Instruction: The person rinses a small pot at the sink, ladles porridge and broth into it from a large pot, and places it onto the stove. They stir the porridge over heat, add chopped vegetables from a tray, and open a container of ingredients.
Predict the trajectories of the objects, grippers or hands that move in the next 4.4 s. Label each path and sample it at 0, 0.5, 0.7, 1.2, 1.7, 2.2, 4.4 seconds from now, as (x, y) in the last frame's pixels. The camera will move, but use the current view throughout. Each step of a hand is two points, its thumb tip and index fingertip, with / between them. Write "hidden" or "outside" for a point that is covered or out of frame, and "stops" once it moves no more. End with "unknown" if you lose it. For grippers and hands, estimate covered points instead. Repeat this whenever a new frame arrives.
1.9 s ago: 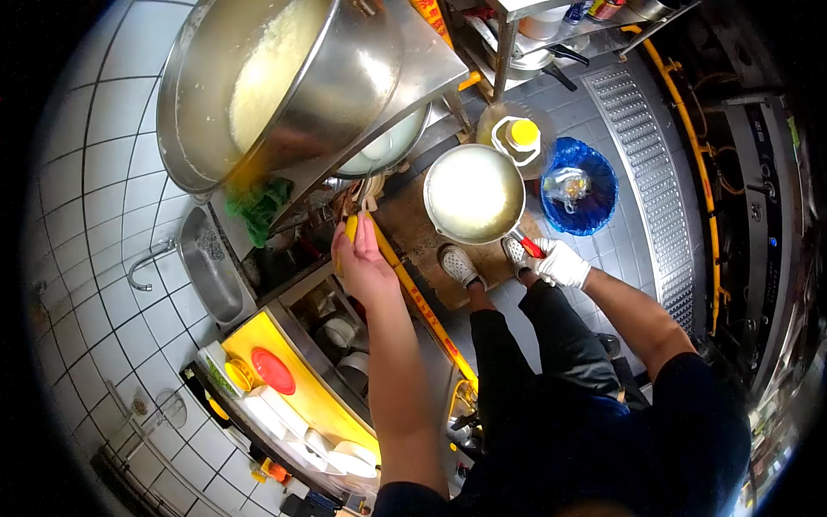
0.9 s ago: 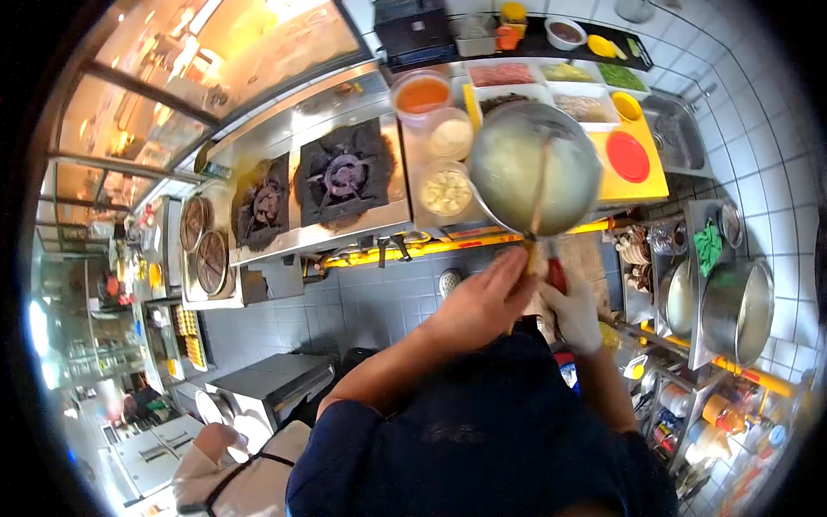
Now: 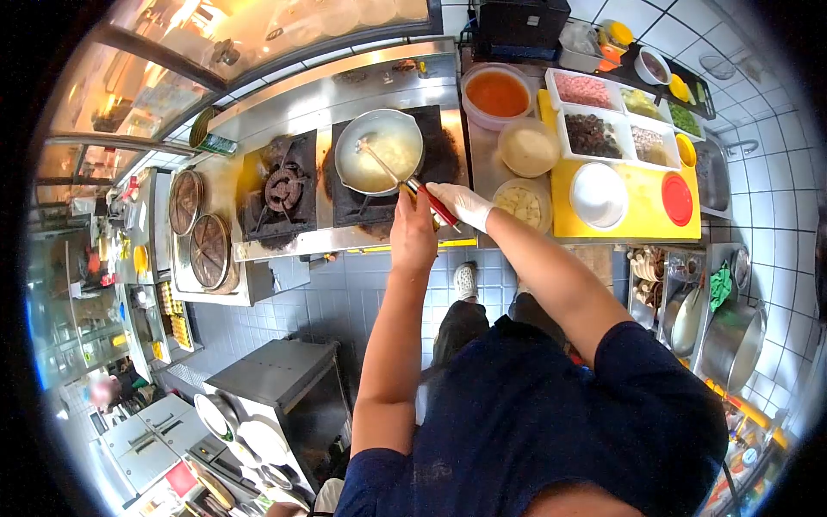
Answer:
black stove valve handle: hidden hidden (407, 247) (422, 252) (490, 260) hidden hidden
left hand: (428, 216)/(423, 192) (431, 218)/(423, 191) (405, 253)/(404, 247) (401, 245)/(402, 243) (530, 285)/(527, 286) (642, 219)/(635, 204) (640, 220)/(634, 202)
right hand: (426, 187)/(430, 199) (596, 281)/(596, 271) (598, 333)/(600, 328) (603, 409)/(604, 410) (613, 371)/(610, 372) (647, 315)/(648, 319) (629, 324)/(628, 323)

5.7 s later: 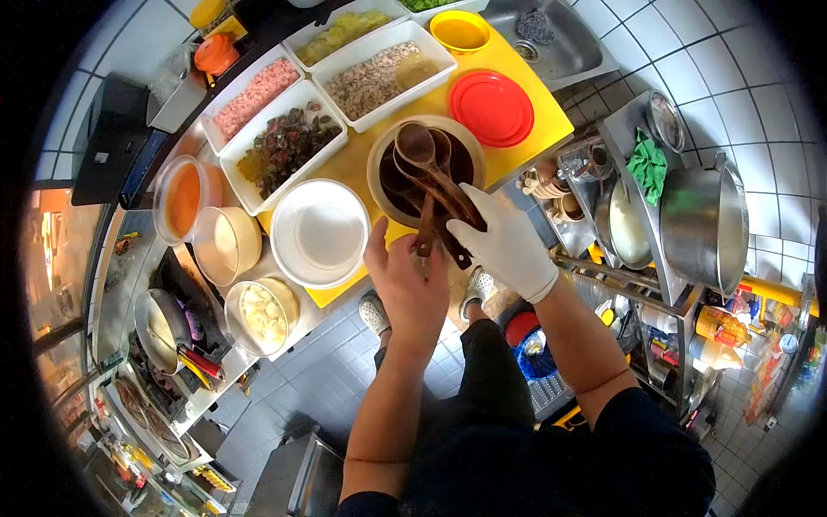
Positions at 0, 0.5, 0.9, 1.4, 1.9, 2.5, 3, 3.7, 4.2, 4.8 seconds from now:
beige clay pot with brown interior: (425, 172) (427, 174) (442, 167) (480, 166) (437, 163) (450, 180) (426, 181) (628, 46) (423, 170) (420, 179)
bunch of wooden spoons: (437, 172) (452, 159) (549, 246) hidden hidden hidden hidden hidden hidden hidden
single wooden spoon: (425, 222) (418, 198) (439, 171) (435, 169) (431, 168) (434, 204) (426, 198) (432, 207) (436, 212) (379, 163)
left hand: (438, 251)/(415, 233) (442, 261)/(439, 231) (455, 239)/(446, 210) (487, 210)/(467, 194) (450, 218)/(439, 213) (352, 296)/(340, 277) (329, 303)/(329, 307) (348, 271)/(349, 283) (338, 283)/(338, 285) (337, 294)/(336, 292)
right hand: (452, 226)/(467, 190) (480, 219)/(492, 167) (551, 289)/(564, 256) (569, 228)/(577, 226) (565, 309)/(565, 287) (535, 238)/(514, 194) (424, 240)/(419, 230) (672, 48)/(651, 35) (446, 226)/(441, 215) (369, 173)/(380, 158)

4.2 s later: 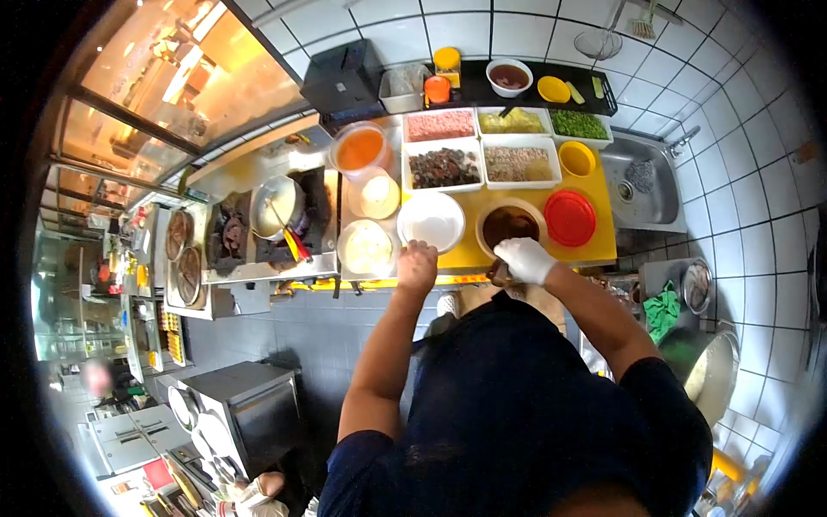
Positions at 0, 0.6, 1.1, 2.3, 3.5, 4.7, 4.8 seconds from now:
single wooden spoon: (504, 252) (492, 211) stops
left hand: (431, 256)/(429, 258) (427, 261)/(427, 260) (481, 269)/(483, 259) (507, 263)/(506, 259) (421, 321)/(407, 312) (316, 294)/(309, 283) (300, 294)/(286, 287)
right hand: (505, 261)/(505, 255) (484, 212)/(493, 208) (571, 245)/(576, 231) (594, 245)/(591, 234) (603, 169)/(601, 163) (534, 386)/(542, 390) (507, 381)/(515, 387)

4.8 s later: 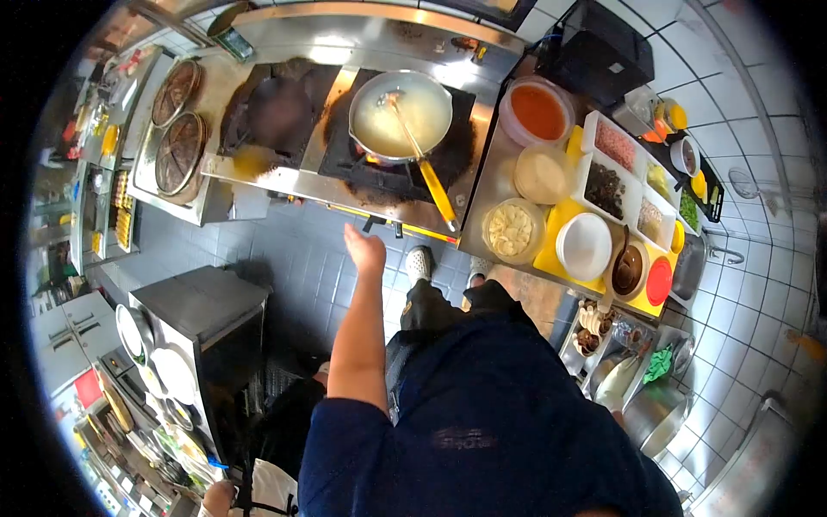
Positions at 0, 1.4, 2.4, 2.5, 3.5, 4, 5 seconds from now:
metal ladle with yellow handle: (419, 153) (402, 197) (404, 175) (398, 190) (395, 165) (397, 174) (397, 183)
round translucent container lid: (543, 173) (543, 173) (543, 173) (543, 173) (543, 173) (555, 181) (560, 183)
left hand: (371, 238)/(349, 220) (400, 253)/(412, 234) (403, 226)/(411, 210) (395, 237)/(403, 220) (398, 212)/(402, 196) (388, 210)/(391, 197) (387, 221)/(393, 206)
right hand: (581, 395)/(578, 400) (425, 224)/(423, 230) (421, 222)/(419, 226) (421, 221)/(421, 226) (522, 203)/(529, 194) (547, 186)/(561, 176) (485, 242)/(493, 218)

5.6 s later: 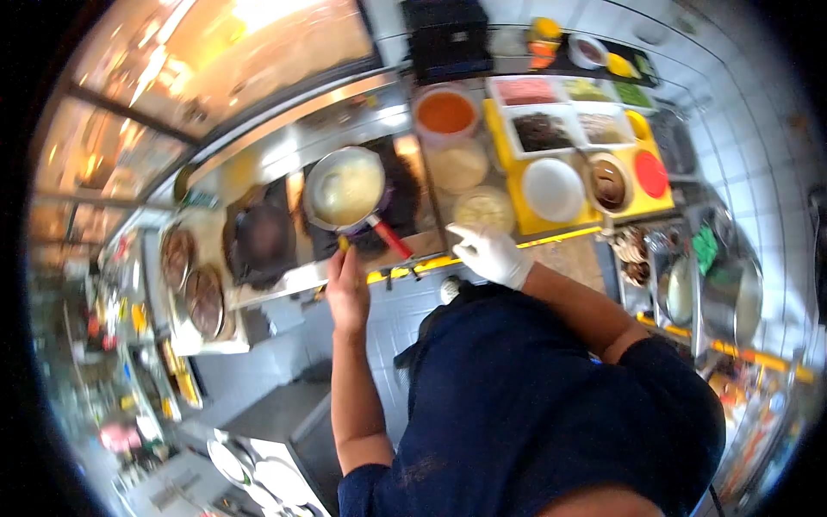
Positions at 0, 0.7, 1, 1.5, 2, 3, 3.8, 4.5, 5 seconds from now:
metal ladle with yellow handle: (341, 235) (372, 215) (591, 154) (637, 148) (637, 134) (404, 203) (629, 117) (641, 104) (634, 103)
left hand: (356, 264)/(353, 249) (387, 262)/(387, 245) (581, 199)/(591, 181) (637, 183)/(641, 171) (634, 149)/(632, 143) (453, 241)/(448, 217) (633, 160)/(639, 145) (641, 125)/(644, 117) (636, 129)/(637, 123)
right hand: (458, 250)/(453, 230) (606, 175)/(605, 166) (638, 150)/(640, 145) (634, 145)/(636, 146) (636, 143)/(638, 145) (631, 167)/(637, 152) (628, 114)/(628, 103) stops

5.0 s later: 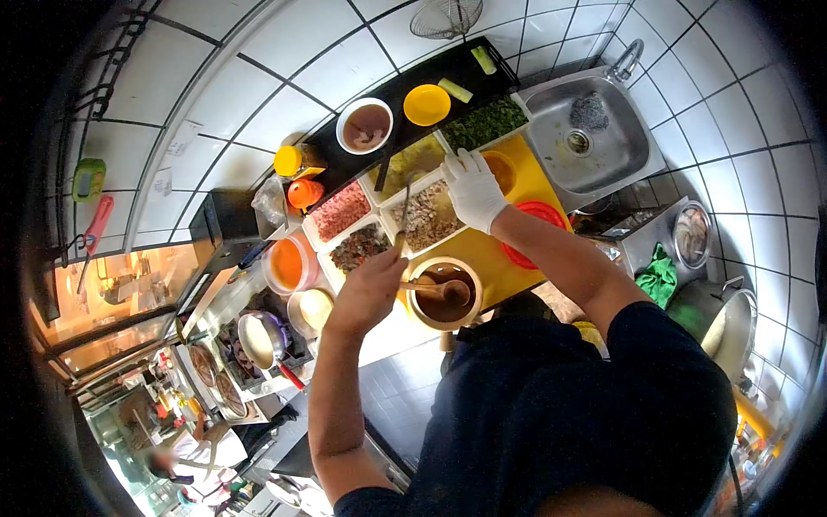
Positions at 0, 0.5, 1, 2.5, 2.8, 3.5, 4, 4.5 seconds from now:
metal ladle with yellow handle: (403, 220) (365, 226) (336, 266) (310, 316) (330, 258) (307, 283) (278, 357) (277, 368)
left hand: (398, 278)/(405, 260) (342, 262)/(345, 253) (310, 302)/(316, 293) (337, 350)/(329, 338) (360, 285)/(351, 271) (291, 304)/(296, 293) (276, 387)/(277, 378) (313, 376)/(301, 371)
right hand: (454, 189)/(448, 165) (454, 191)/(448, 166) (482, 219)/(476, 191) (489, 285)/(487, 257) (522, 281)/(524, 251) (547, 273)/(555, 243) (524, 282)/(525, 254) (498, 304)/(497, 277)

